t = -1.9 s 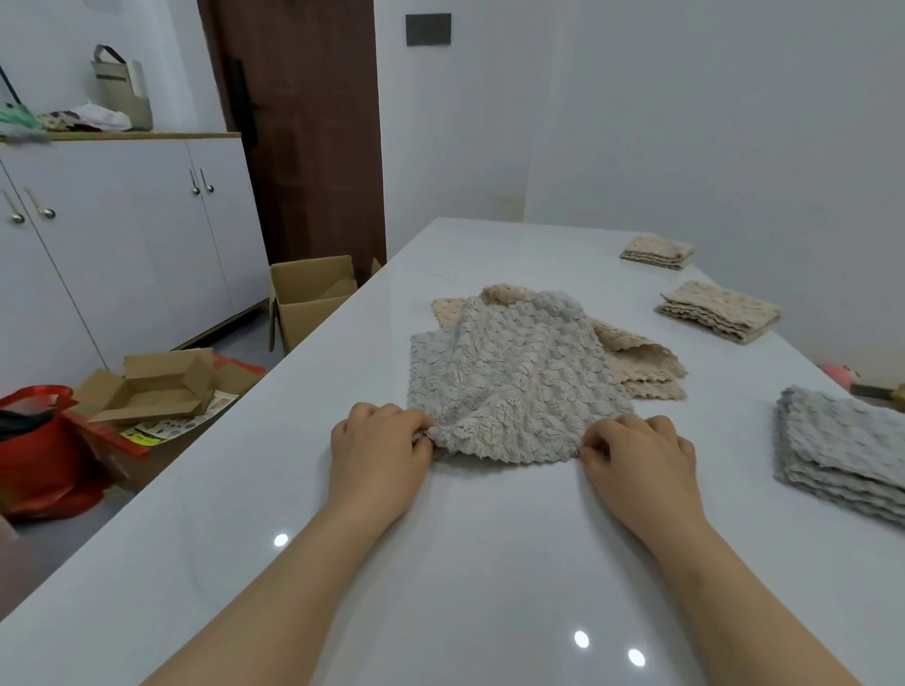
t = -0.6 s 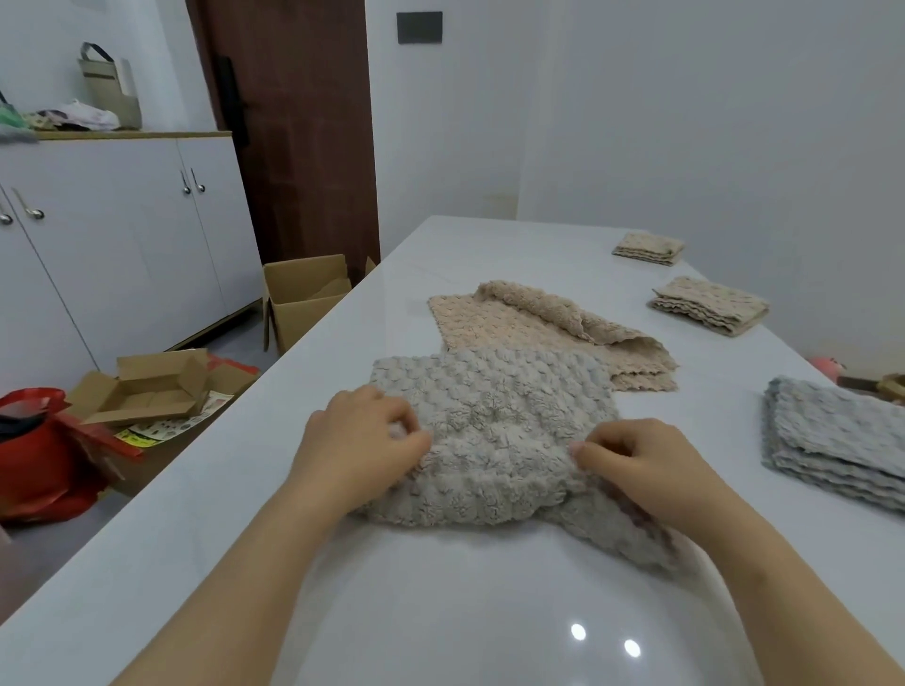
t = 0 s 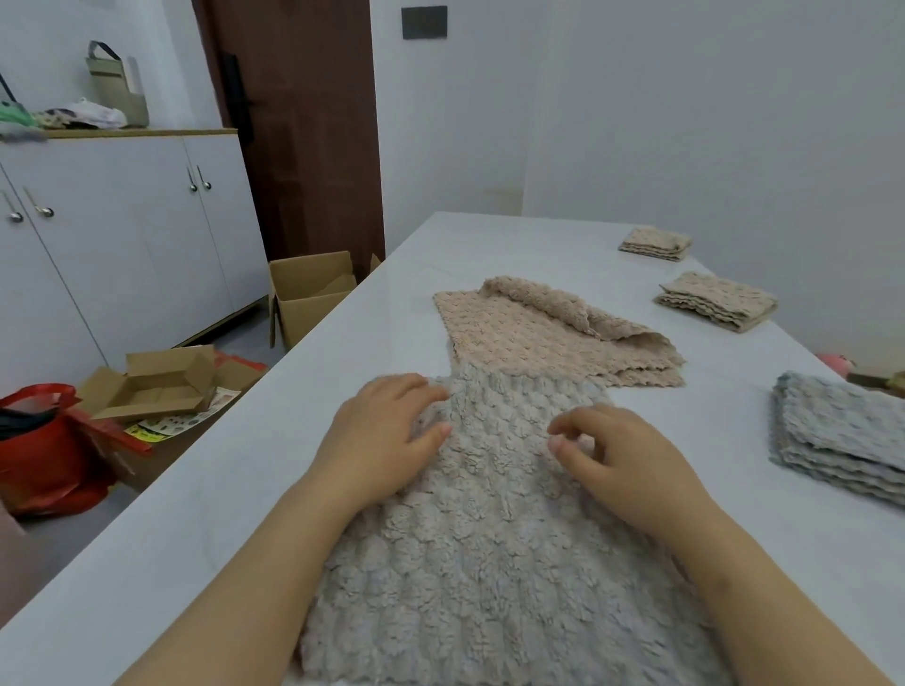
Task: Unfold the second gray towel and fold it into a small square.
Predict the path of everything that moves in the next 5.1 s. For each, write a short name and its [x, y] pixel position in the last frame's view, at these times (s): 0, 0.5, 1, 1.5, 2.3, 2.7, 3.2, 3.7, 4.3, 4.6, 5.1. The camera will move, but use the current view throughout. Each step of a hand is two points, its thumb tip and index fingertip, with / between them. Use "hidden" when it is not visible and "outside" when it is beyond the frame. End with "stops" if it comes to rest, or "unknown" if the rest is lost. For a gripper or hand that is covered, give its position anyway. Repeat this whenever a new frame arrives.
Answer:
gray textured towel: [502, 516] [500, 525] [498, 520] [505, 526] [499, 547] [495, 522] [497, 495] [492, 485] [486, 464] stops
left hand: [453, 419]/[452, 393] [452, 437]/[443, 393] [455, 441]/[437, 389] [465, 436]/[460, 381] outside/[418, 638] [339, 585]/[382, 542] [347, 454]/[328, 500] [338, 396]/[344, 409] [365, 393]/[362, 398] [360, 387]/[356, 392] [364, 393]/[362, 382]
right hand: [544, 432]/[540, 431] [543, 433]/[547, 392] [541, 444]/[556, 394] [545, 438]/[548, 396] outside/[528, 657] [636, 592]/[600, 552] [633, 497]/[625, 503] [622, 439]/[619, 449] [602, 414]/[610, 428] [601, 405]/[624, 423] [586, 413]/[597, 401]

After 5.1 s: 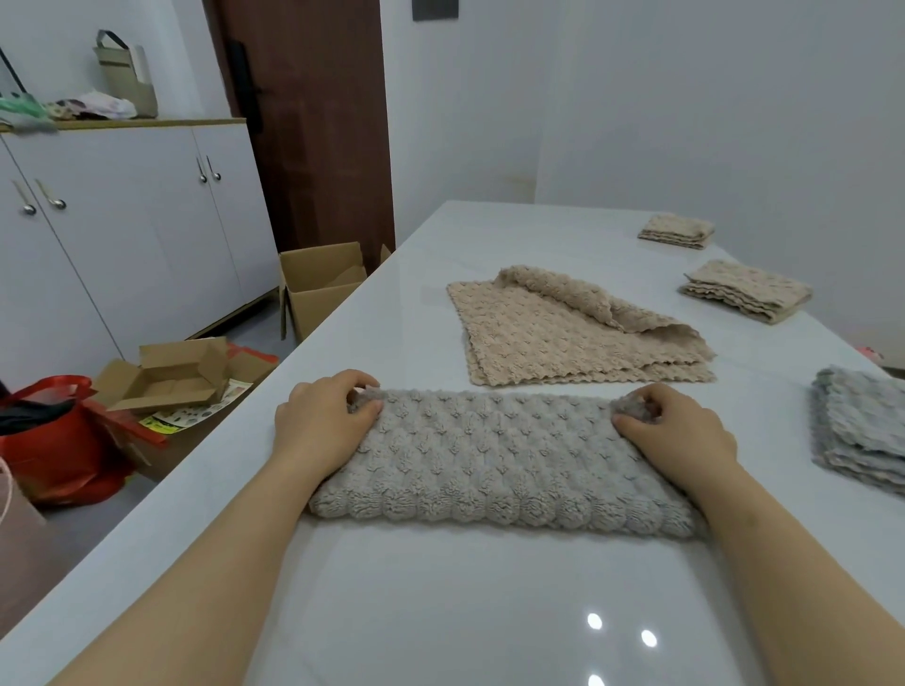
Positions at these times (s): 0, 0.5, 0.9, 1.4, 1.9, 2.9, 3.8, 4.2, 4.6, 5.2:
gray textured towel: [503, 460] [491, 446] [483, 414] [486, 384] [492, 470] [512, 451] [519, 445] [477, 455] [468, 454] [427, 452]
left hand: [378, 388]/[376, 376] [361, 355]/[359, 349] [330, 322]/[327, 313] [299, 298]/[308, 291] [371, 406]/[383, 393] [522, 467]/[505, 407] [459, 370]/[458, 341] [396, 347]/[404, 354] [450, 397]/[456, 392] [391, 417]/[383, 383]
right hand: [611, 410]/[623, 396] [615, 393]/[630, 389] [636, 347]/[647, 352] [656, 301]/[682, 316] [605, 390]/[608, 385] [593, 422]/[602, 353] [597, 361]/[597, 312] [495, 378]/[493, 317] [513, 377]/[497, 367] [496, 405]/[477, 407]

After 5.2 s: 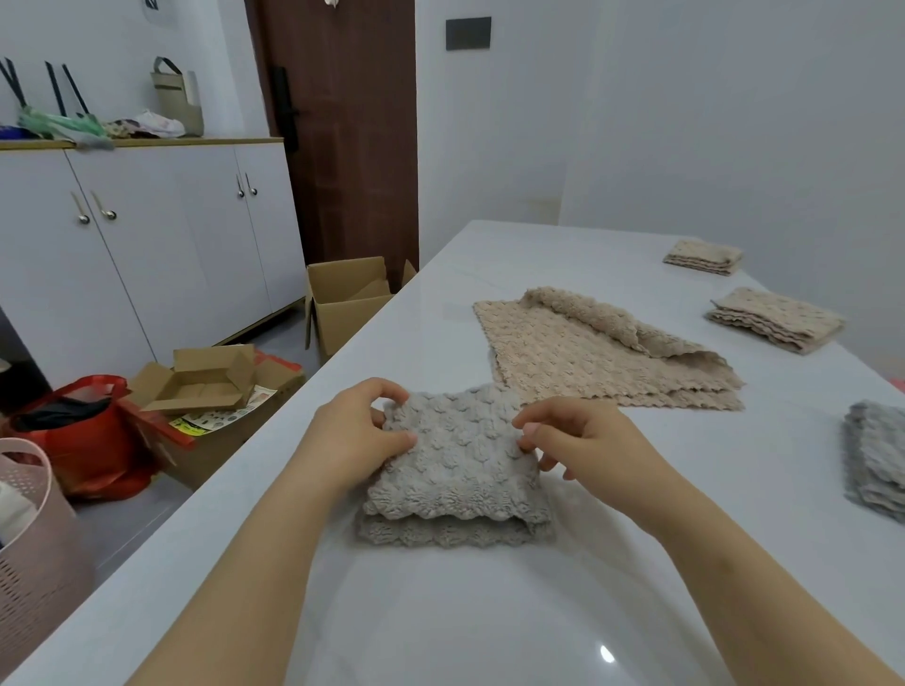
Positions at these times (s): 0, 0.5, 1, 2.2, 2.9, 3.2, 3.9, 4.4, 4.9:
gray textured towel: [457, 467] [465, 469] [462, 467] [159, 379] [94, 277] [190, 233] [349, 213] [443, 206] [480, 222]
left hand: [422, 431]/[416, 398] [451, 441]/[444, 403] [439, 441]/[409, 397] [105, 368]/[100, 367] [62, 264]/[66, 262] [165, 221]/[169, 223] [339, 206]/[340, 204] [434, 202]/[436, 202] [465, 219]/[470, 222]
right hand: [526, 425]/[507, 425] [484, 456]/[470, 410] [493, 445]/[490, 410] [174, 384]/[214, 383] [108, 282]/[131, 291] [204, 239]/[212, 240] [353, 215]/[359, 219] [448, 205]/[450, 208] [485, 221]/[492, 224]

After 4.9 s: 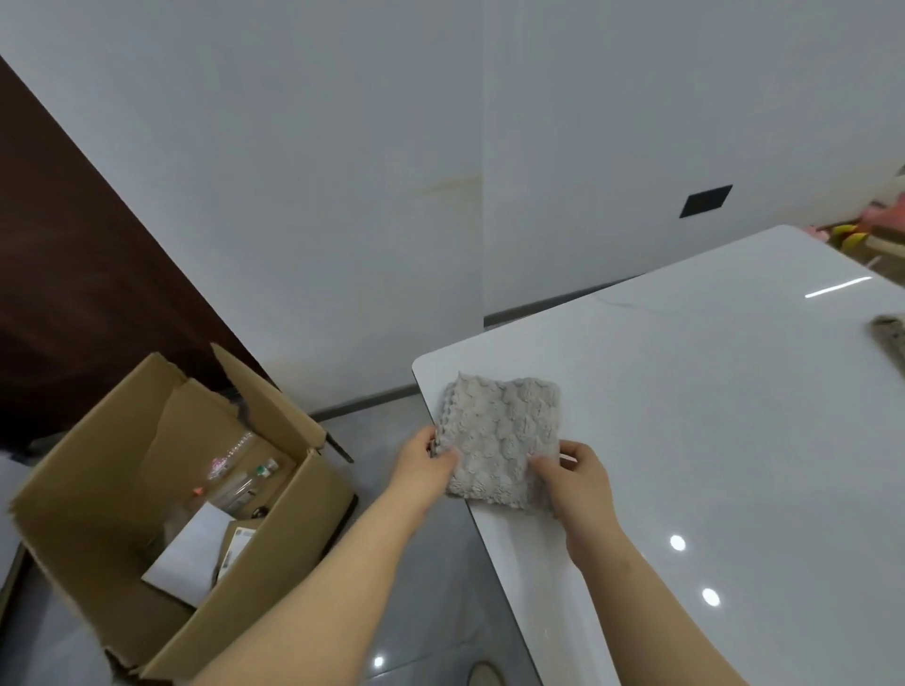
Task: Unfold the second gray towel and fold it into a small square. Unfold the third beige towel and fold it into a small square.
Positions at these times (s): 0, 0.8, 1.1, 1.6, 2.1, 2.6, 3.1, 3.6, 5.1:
left hand: [456, 448]/[453, 427] outside outside unknown
right hand: [533, 456]/[541, 441] outside outside unknown

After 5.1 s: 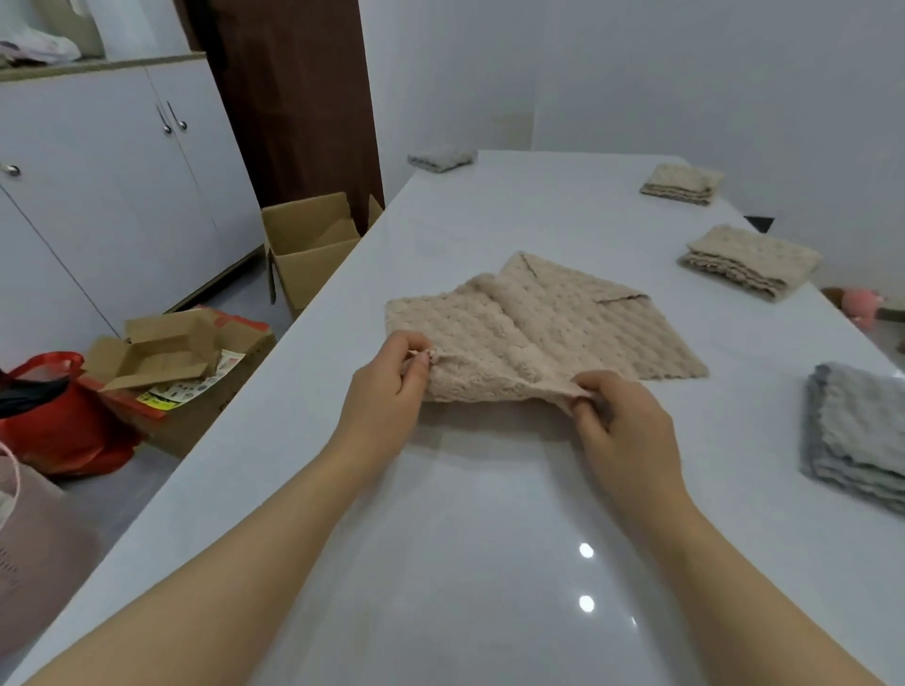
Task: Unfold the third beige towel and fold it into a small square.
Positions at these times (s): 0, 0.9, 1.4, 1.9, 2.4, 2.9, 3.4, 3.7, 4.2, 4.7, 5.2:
beige textured towel: [488, 344] [492, 502] [490, 504] [486, 490] [492, 498] [490, 484] [487, 463] [485, 449] [487, 441] [495, 448] [490, 473]
left hand: [422, 345]/[434, 347] [405, 476]/[402, 429] [381, 416]/[384, 390] [351, 403]/[377, 370] [399, 435]/[412, 404] outside/[439, 622] outside/[448, 624] [420, 664]/[442, 603] [363, 526]/[370, 531] [340, 510]/[359, 516] [317, 532]/[336, 529]
right hand: [578, 397]/[567, 378] [556, 507]/[554, 470] [575, 420]/[572, 398] [580, 415]/[576, 380] [573, 434]/[562, 394] [566, 668]/[600, 664] outside/[499, 636] [580, 670]/[551, 641] [640, 541]/[632, 545] [642, 514]/[634, 520] [649, 558]/[634, 559]

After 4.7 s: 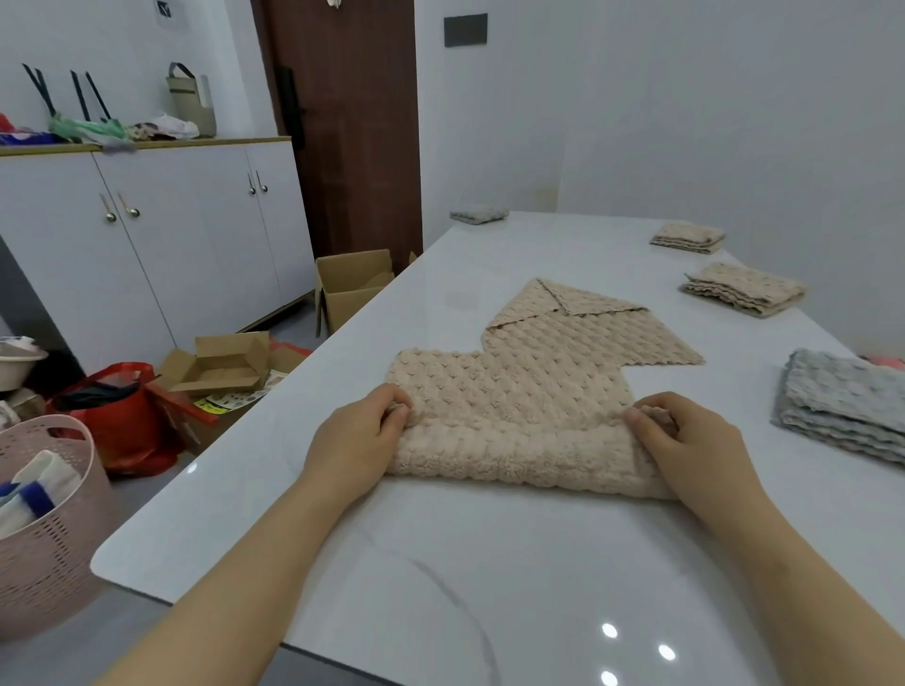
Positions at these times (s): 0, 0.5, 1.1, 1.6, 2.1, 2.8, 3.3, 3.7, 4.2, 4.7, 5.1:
beige textured towel: [516, 427] [515, 447] [515, 442] [511, 436] [514, 423] [512, 418] [502, 397] [504, 380] [504, 365] [515, 415] [527, 404]
left hand: [401, 398]/[414, 405] [382, 415]/[397, 413] [383, 405]/[387, 405] [396, 361]/[396, 364] [411, 352]/[410, 358] [413, 350]/[417, 349] [397, 334]/[395, 325] [387, 313]/[380, 311] [379, 296]/[373, 307] [414, 369]/[406, 337] [417, 364]/[429, 356]
right hand: [628, 408]/[623, 416] [633, 439]/[620, 433] [640, 444]/[628, 426] [643, 402]/[643, 406] [618, 380]/[619, 383] [608, 383]/[605, 378] [616, 354]/[626, 339] [627, 328]/[639, 325] [645, 294]/[645, 310] [621, 347]/[617, 351] [641, 332]/[636, 322]

